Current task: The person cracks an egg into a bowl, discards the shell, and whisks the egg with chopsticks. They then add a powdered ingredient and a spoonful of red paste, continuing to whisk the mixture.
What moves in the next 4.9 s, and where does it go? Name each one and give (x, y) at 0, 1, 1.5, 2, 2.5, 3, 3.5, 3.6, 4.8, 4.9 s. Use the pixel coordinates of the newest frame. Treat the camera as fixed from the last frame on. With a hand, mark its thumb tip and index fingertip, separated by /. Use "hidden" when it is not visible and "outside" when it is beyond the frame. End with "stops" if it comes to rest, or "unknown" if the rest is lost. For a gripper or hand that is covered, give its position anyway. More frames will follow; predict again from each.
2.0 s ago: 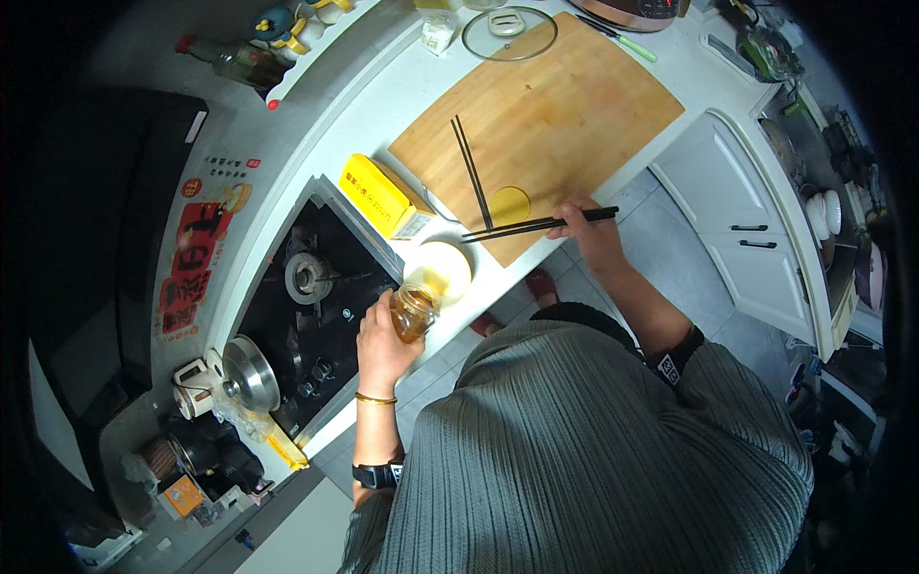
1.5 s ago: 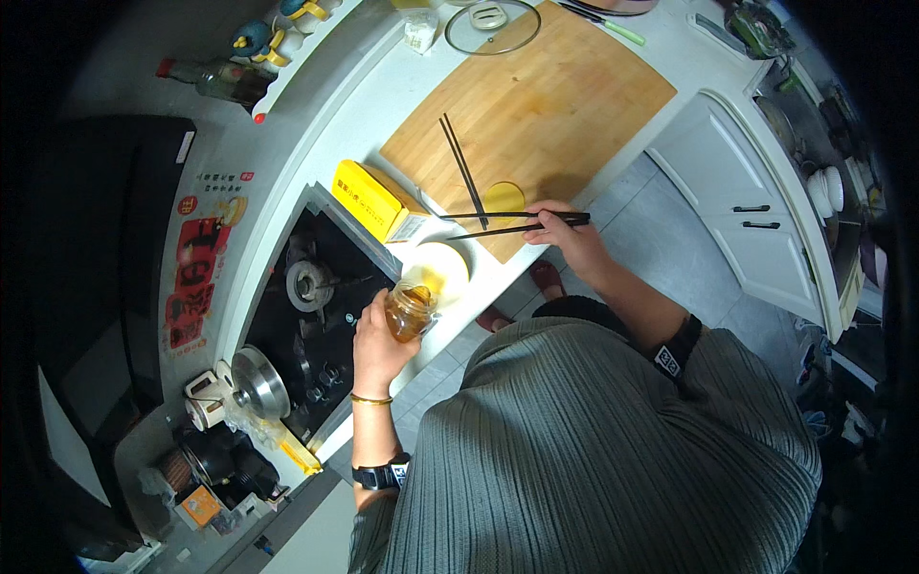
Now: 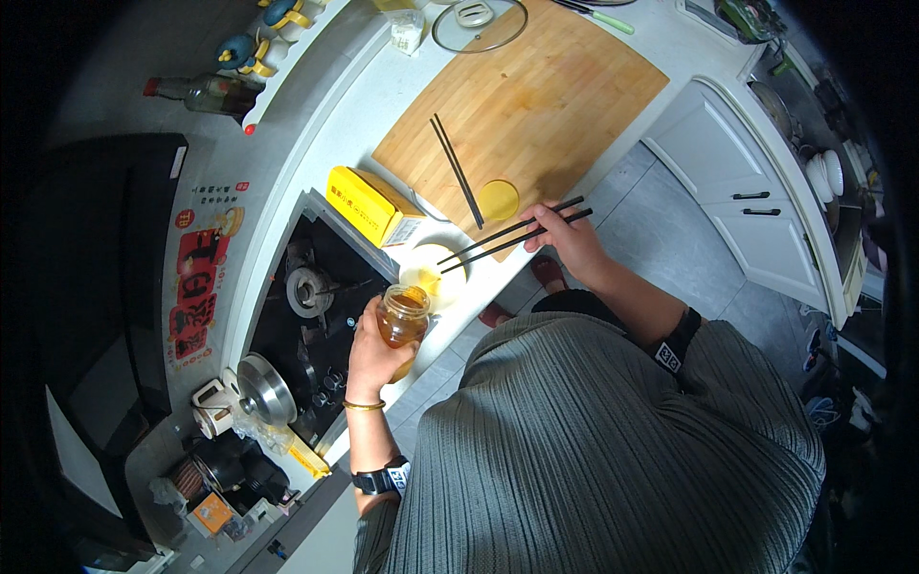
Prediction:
glass honey jar: (402, 320) (412, 332) (395, 341) (357, 333) (361, 325) stops
pair of black chopsticks: (514, 235) (478, 270) (482, 254) (466, 262) (468, 262) (455, 279) (443, 275) (445, 276) (440, 273) (442, 283)
left hand: (413, 346)/(379, 300) (431, 345)/(395, 305) (416, 351)/(369, 326) (383, 332)/(335, 338) (393, 326)/(341, 340) (429, 353)/(415, 345) (430, 343)/(419, 331) (426, 341)/(413, 330) (440, 296)/(426, 281) (440, 296)/(426, 281)
right hand: (536, 209)/(523, 219) (491, 267)/(483, 269) (485, 249)/(479, 250) (468, 264)/(466, 263) (468, 257)/(469, 259) (447, 286)/(448, 282) (434, 291)/(438, 285) stops

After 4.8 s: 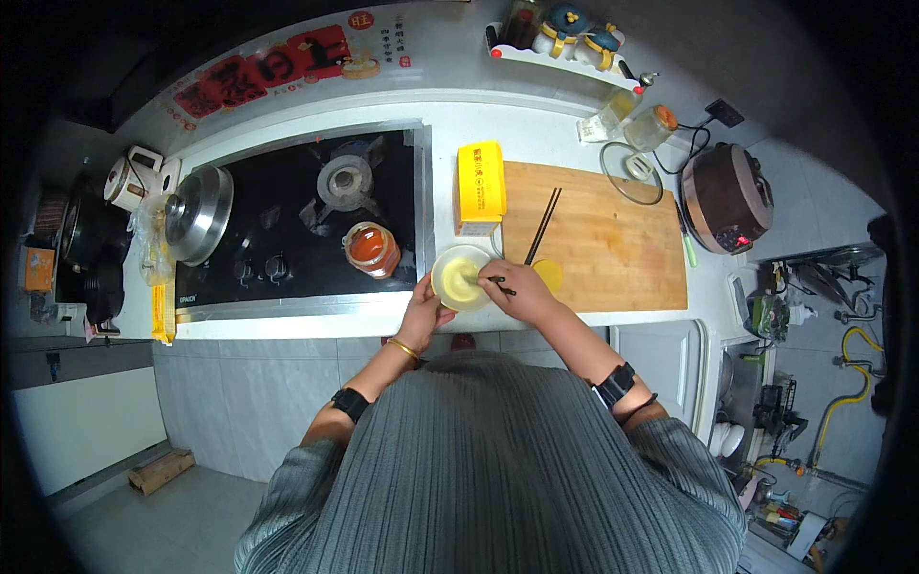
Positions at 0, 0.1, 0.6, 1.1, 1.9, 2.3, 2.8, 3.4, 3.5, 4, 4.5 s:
right hand: (479, 286)/(481, 283) (477, 288)/(479, 284) (471, 287)/(471, 281) (472, 288)/(472, 282) (476, 280)/(477, 278) (485, 283)/(486, 280) (486, 277)/(489, 281) (476, 277)/(479, 277) (473, 277)/(475, 276) (473, 275)/(476, 275) (498, 268)/(497, 267)

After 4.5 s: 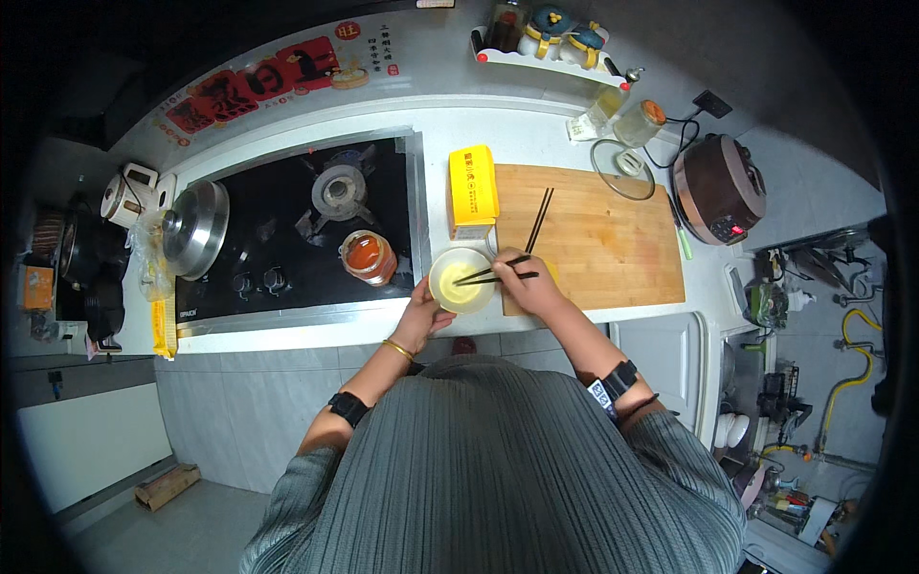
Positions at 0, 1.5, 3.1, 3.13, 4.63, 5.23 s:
pair of black chopsticks: (495, 274) (512, 282) (462, 290) stops
left hand: (438, 299)/(432, 278) (402, 300)/(409, 290) (415, 164)/(422, 151) (409, 163)/(416, 149) (272, 257)/(279, 249) (506, 434)/(499, 401)
right hand: (494, 270)/(492, 269) (519, 273)/(514, 274) (373, 391)/(367, 358) (369, 393)/(364, 358) (318, 352)/(316, 341) (464, 200)/(467, 182)

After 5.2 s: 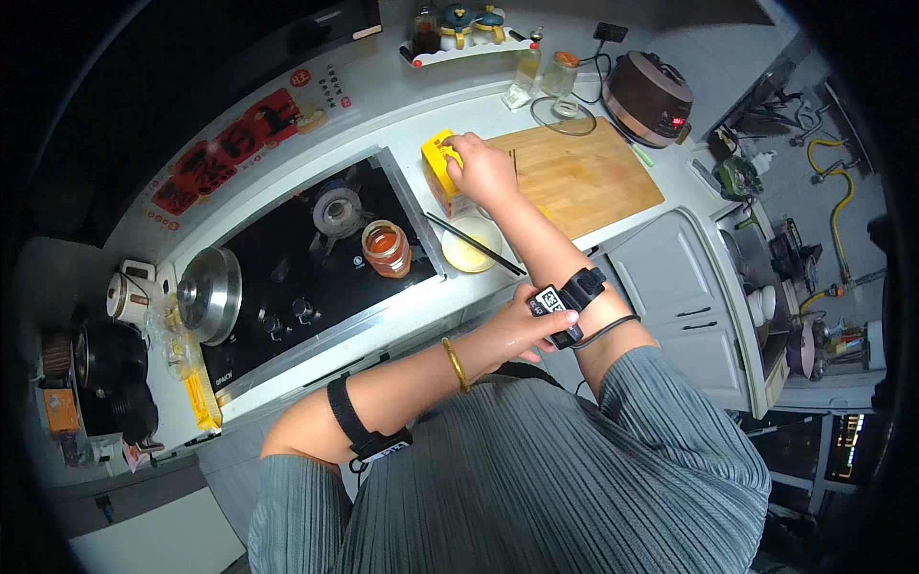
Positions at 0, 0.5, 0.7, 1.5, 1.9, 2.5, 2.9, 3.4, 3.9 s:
glass honey jar: (386, 250) (386, 250) (386, 250) (386, 250) (386, 250) (386, 250) (387, 251) (387, 245) (413, 266)
yellow jar lid: (536, 217) (536, 217) (536, 217) (536, 217) (536, 217) (536, 217) (530, 224) (453, 193) (414, 240)
left hand: (569, 314)/(549, 305) (536, 328)/(531, 313) (523, 340)/(525, 319) (287, 278)/(287, 266) (292, 285)/(293, 277) (346, 276)/(328, 267) (395, 279)/(350, 257) (409, 262)/(368, 245) (422, 293)/(399, 248)
right hand: (452, 158)/(448, 146) (534, 144)/(529, 136) (562, 152)/(556, 144) (531, 192)/(533, 176) (545, 195)/(540, 186) (550, 169)/(544, 165) (536, 238)/(527, 209) (466, 215)/(441, 184) (439, 255)/(396, 247)

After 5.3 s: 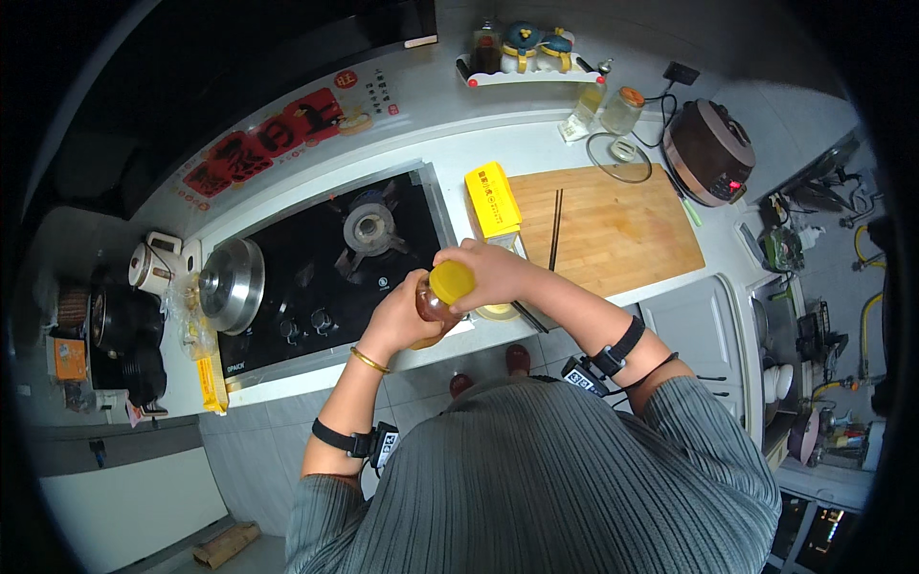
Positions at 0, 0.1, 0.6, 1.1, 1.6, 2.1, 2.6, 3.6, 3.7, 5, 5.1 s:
glass honey jar: (438, 304) (443, 297) (598, 175) (546, 133) stops
yellow jar lid: (452, 281) (456, 280) (612, 148) (548, 116) (551, 109) stops
pair of black chopsticks: (530, 317) (530, 317) (530, 317) (530, 317) (530, 317) (537, 253) (544, 262) (545, 259) (549, 259) (564, 244) (575, 245)
white bowl: (497, 307) (497, 307) (497, 307) (497, 307) (497, 307) (496, 293) (497, 291) (497, 292) (497, 293) (520, 282) (524, 279)
left hand: (448, 325)/(428, 275) (453, 325)/(433, 270) (378, 324)/(369, 287) (435, 412)/(422, 401) (416, 346)/(406, 339) (472, 312)/(461, 303) (485, 314)/(471, 293) (484, 314)/(470, 295) (485, 314)/(471, 295) (494, 305)/(486, 284) (498, 301)/(490, 279)
right hand: (460, 311)/(439, 263) (459, 308)/(445, 262) (604, 163)/(608, 130) (547, 123)/(552, 107) (522, 288)/(512, 293) (531, 267)/(526, 268) (534, 259)/(527, 265) (531, 256)/(527, 262) (531, 262)/(528, 267) (554, 243)/(548, 249) (561, 239)/(555, 246)

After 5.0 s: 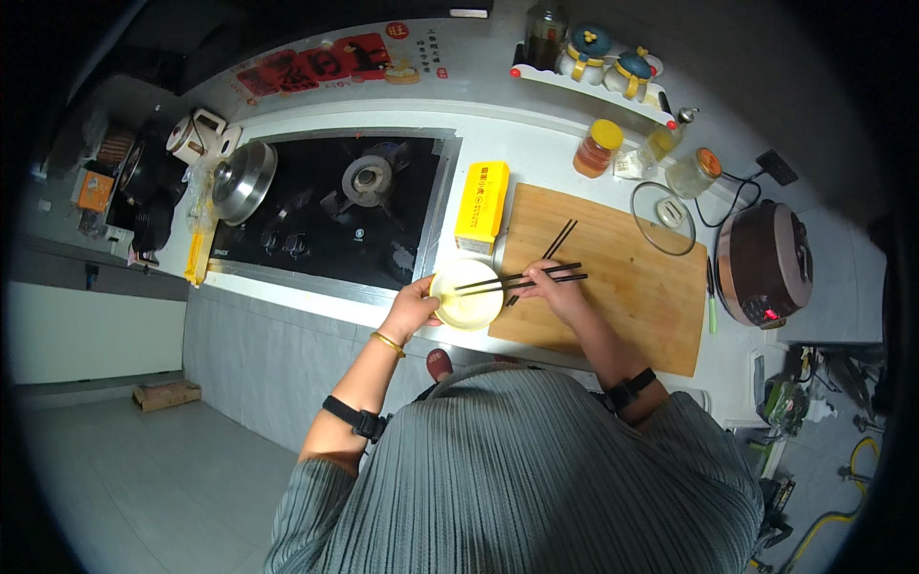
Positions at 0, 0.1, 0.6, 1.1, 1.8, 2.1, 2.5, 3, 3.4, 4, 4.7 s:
pair of black chopsticks: (520, 280) (528, 287) (562, 278) (581, 278) (575, 285) (573, 290) (578, 283) (581, 285) (571, 295) stops
white bowl: (467, 294) (471, 293) (509, 286) (528, 284) (523, 287) (525, 287) (526, 285) (526, 282) (526, 283) stops
left hand: (438, 302)/(445, 278) (443, 300)/(450, 276) (471, 288)/(483, 267) (486, 283)/(499, 266) stops
right hand: (530, 272)/(522, 275) (537, 271)/(530, 275) (569, 269)/(562, 274) (580, 274)/(572, 277) (580, 270)/(571, 274) (580, 276)/(572, 279) (580, 280)/(573, 283) (577, 284)/(571, 285) (579, 284)/(572, 284) (569, 290)/(563, 291) (568, 289)/(562, 290)

